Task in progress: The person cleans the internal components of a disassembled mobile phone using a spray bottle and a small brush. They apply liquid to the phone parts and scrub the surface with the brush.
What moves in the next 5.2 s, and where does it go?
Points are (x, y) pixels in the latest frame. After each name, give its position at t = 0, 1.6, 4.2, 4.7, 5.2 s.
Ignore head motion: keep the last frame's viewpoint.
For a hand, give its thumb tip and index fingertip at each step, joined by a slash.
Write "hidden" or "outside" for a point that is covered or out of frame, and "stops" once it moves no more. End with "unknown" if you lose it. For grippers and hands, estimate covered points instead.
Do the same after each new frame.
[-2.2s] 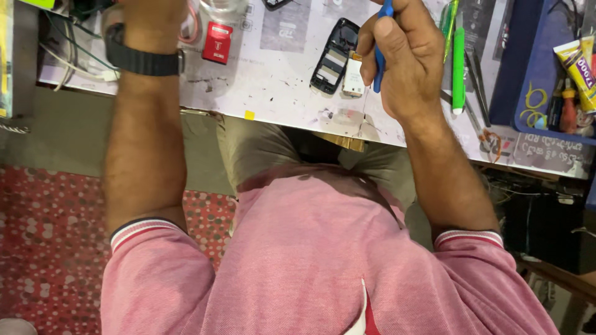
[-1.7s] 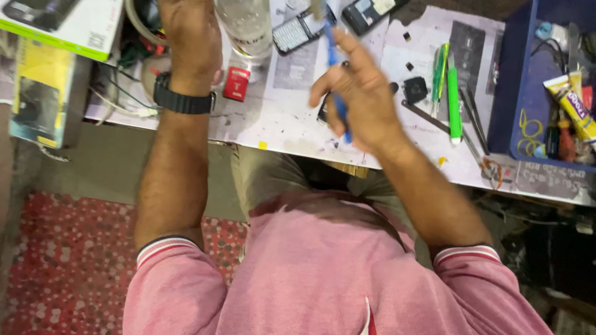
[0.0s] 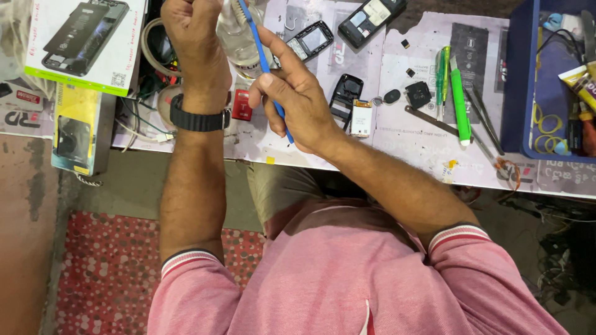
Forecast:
blue toothbrush: (264, 67) (406, 144) (437, 145) stops
clear spray bottle: (238, 37) (238, 37) (400, 7) (400, 6) (418, 46)
black phone body with exposed internals: (372, 18) (376, 49) outside outside (349, 24)
left hand: outside/(215, 20) (388, 12)/(395, 34) outside outside outside/(364, 1)
right hand: (266, 79)/(260, 31) (407, 149)/(415, 142) (397, 11)/outside (382, 13)/outside (408, 72)/(431, 2)

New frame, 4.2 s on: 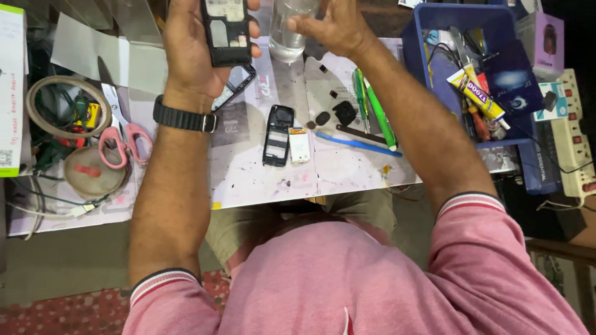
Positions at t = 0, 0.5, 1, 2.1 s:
clear spray bottle: (292, 23) (291, 23) (311, 68) (303, 101)
black phone body with exposed internals: (227, 19) (236, 20) (246, 48) (257, 61)
left hand: outside outside (209, 4)/(255, 24) (233, 22)/(274, 39)
right hand: (290, 27)/(293, 1) (277, 31)/outside (313, 87)/(313, 25) (299, 112)/(286, 54)

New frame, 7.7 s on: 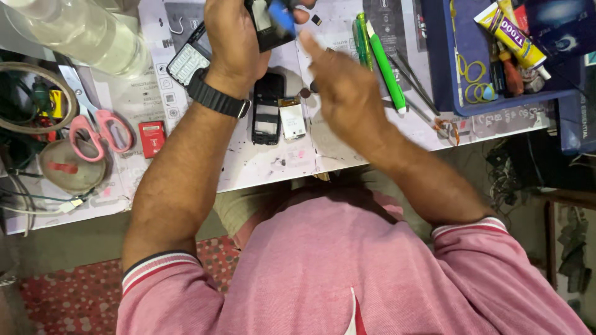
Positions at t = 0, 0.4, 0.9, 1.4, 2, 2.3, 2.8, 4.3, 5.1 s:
blue toothbrush: (307, 42) (306, 42) (321, 56) (319, 54) (325, 46) (315, 60) (322, 53) (310, 56) (351, 22)
black phone body with exposed internals: (270, 14) (275, 6) (288, 14) (284, 15) (285, 15) (285, 17) (276, 19) (281, 14) (289, 17)
right hand: (316, 68)/(307, 28) (325, 63)/(313, 28) (339, 75)/(326, 40) (336, 77)/(325, 42) (333, 77)/(321, 46) (335, 78)/(322, 46) (334, 76)/(321, 45) (329, 80)/(316, 45) (340, 48)/(337, 15)

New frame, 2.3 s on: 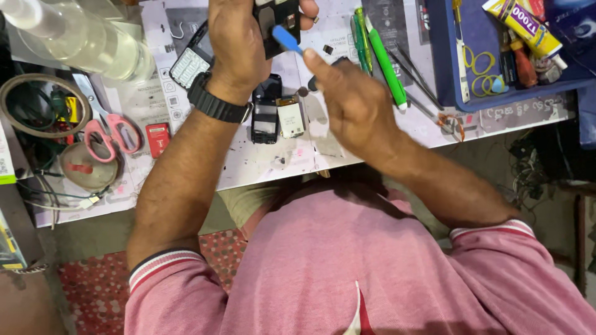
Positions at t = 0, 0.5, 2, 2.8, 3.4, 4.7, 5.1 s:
blue toothbrush: (310, 59) (317, 51) (304, 55) (345, 18) (312, 53) (303, 55) (304, 49)
black phone body with exposed internals: (277, 16) (270, 18) (275, 13) (282, 16) (276, 11) (267, 17) (263, 12)
right hand: (333, 75)/(315, 44) (331, 73)/(313, 43) (327, 77)/(308, 43) (336, 45)/(328, 12) (332, 75)/(312, 41) (322, 74)/(302, 43) (320, 73)/(302, 45)

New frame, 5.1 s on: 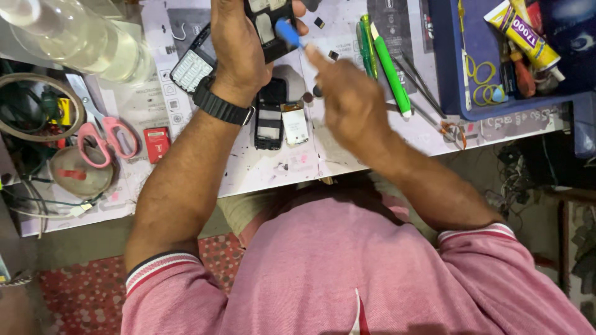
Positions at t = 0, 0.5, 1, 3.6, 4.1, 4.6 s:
blue toothbrush: (310, 54) outside hidden (312, 27) (314, 2) (304, 27)
black phone body with exposed internals: (271, 17) outside outside hidden hidden (287, 3)
right hand: (325, 78)/(309, 50) outside unknown

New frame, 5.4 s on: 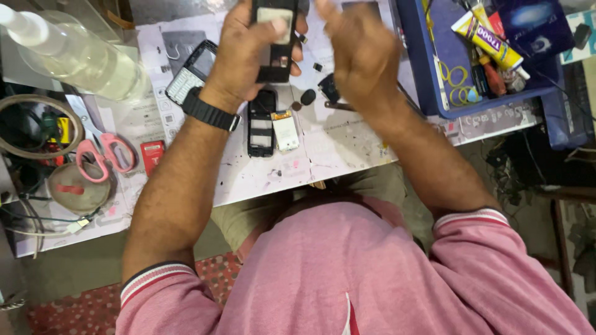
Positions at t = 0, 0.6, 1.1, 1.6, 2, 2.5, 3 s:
blue toothbrush: (296, 36) (311, 10) (305, 23) (300, 35) (327, 24) (335, 23) (323, 31)
black phone body with exposed internals: (275, 33) (284, 39) (281, 36) (285, 37) (277, 37) (273, 43) (268, 47)
left hand: (281, 20)/(289, 5) (290, 44)/(297, 8) (286, 41)/(295, 17) (289, 44)/(296, 7) (283, 41)/(292, 6) (277, 43)/(296, 11) (258, 16)/(285, 36)
right hand: (334, 25)/(320, 2) (331, 24)/outside (325, 34)/(302, 8) (320, 31)/(297, 10) (344, 33)/(328, 11) (353, 39)/(335, 21) (344, 53)/(326, 38)

